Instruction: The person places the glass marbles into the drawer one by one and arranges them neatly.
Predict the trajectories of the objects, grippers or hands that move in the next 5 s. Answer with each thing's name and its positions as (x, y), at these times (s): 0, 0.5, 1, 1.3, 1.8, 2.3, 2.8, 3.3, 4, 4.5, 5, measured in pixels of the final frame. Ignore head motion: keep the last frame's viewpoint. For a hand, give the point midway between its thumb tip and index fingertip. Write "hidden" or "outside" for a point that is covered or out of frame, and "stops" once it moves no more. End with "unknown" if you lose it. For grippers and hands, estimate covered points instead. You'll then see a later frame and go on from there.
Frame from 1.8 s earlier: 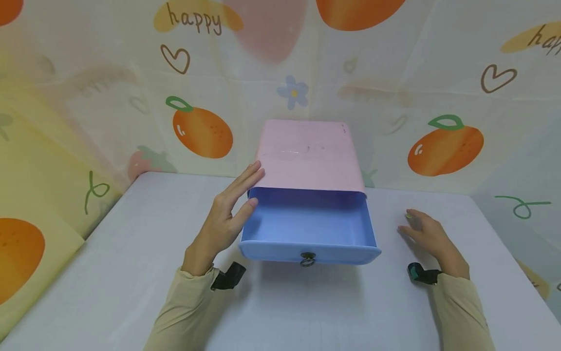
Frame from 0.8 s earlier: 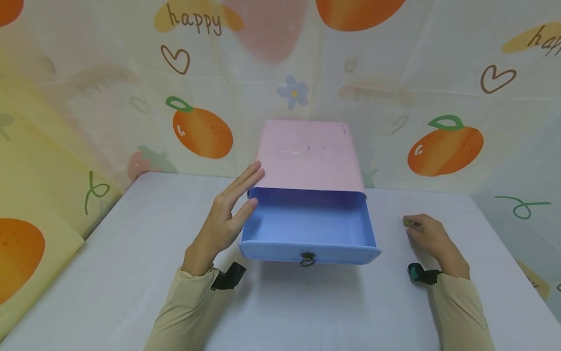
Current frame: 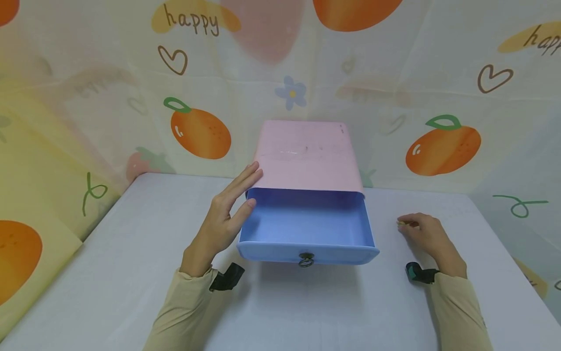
light green glass marble: (401, 223) (400, 222) (400, 218) (400, 217) (398, 214) (398, 210) (397, 206) (395, 202) (392, 200) (387, 201) (384, 202)
right hand: (392, 225) (390, 223) (391, 219) (390, 218) (389, 214) (390, 211) (389, 207) (388, 203) (384, 203) (379, 204) (377, 207)

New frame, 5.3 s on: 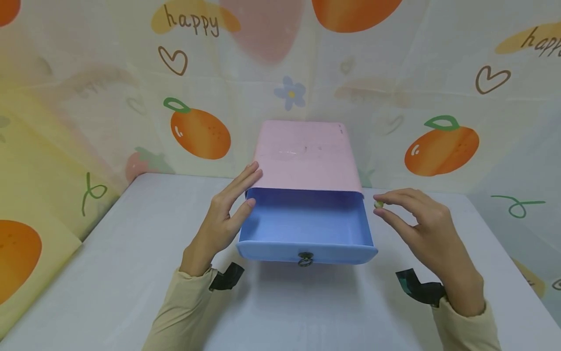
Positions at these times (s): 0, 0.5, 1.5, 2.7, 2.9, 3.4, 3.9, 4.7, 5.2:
light green glass marble: (379, 204) (370, 210) (340, 212) (324, 213) (324, 214) (310, 239) hidden hidden hidden
right hand: (369, 207) (363, 213) (335, 217) (318, 217) (318, 218) (317, 217) (331, 216) (354, 216) (363, 217)

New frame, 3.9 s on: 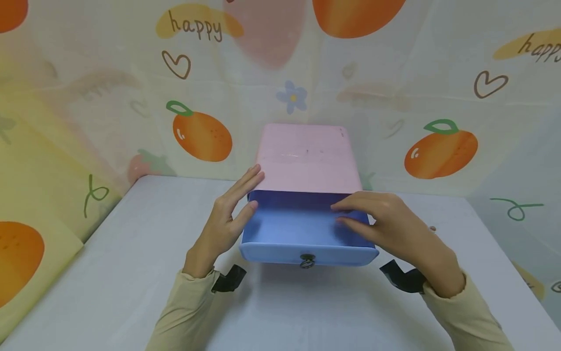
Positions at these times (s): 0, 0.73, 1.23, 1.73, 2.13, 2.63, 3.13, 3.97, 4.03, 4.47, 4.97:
right hand: (332, 218) (355, 218) (364, 218) (373, 224) (379, 226) (393, 222) (405, 219) (407, 224) (407, 224) (408, 227) (409, 231)

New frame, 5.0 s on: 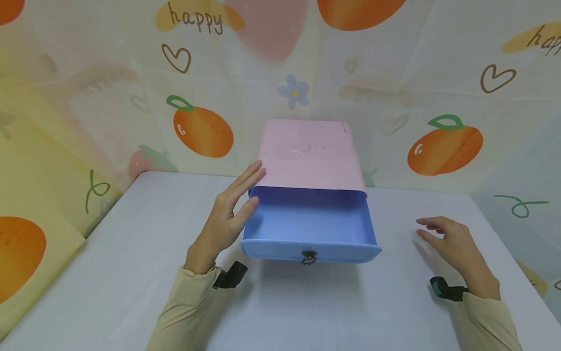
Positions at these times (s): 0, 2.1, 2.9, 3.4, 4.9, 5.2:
dark green glass marble: hidden (417, 237) (414, 235) (412, 230) (402, 220) (399, 220)
right hand: (411, 228) (409, 240) (406, 238) (403, 232) (394, 222) (391, 224)

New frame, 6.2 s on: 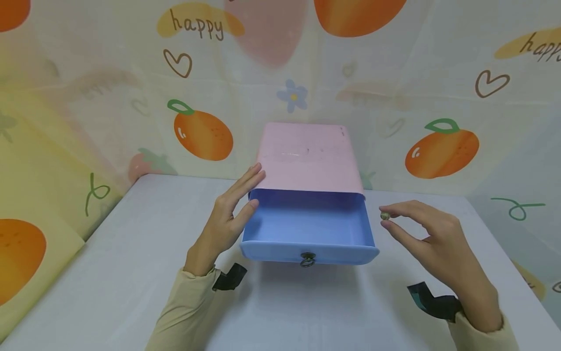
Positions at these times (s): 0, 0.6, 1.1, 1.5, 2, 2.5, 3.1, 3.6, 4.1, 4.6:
dark green glass marble: (385, 215) (363, 210) (346, 213) (337, 215) (330, 218) (323, 223) (323, 226) hidden hidden hidden
right hand: (376, 220) (356, 218) (341, 219) (333, 220) (323, 222) (319, 226) (319, 227) (322, 225) (339, 221) (358, 225)

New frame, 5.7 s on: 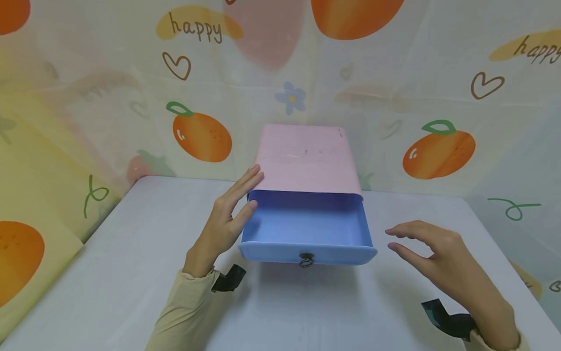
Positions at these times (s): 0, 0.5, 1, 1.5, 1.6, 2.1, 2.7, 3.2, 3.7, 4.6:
right hand: (384, 242) (391, 243) (413, 233) (444, 229) (443, 230) (434, 236) (429, 242) (431, 245) (431, 249) (434, 254)

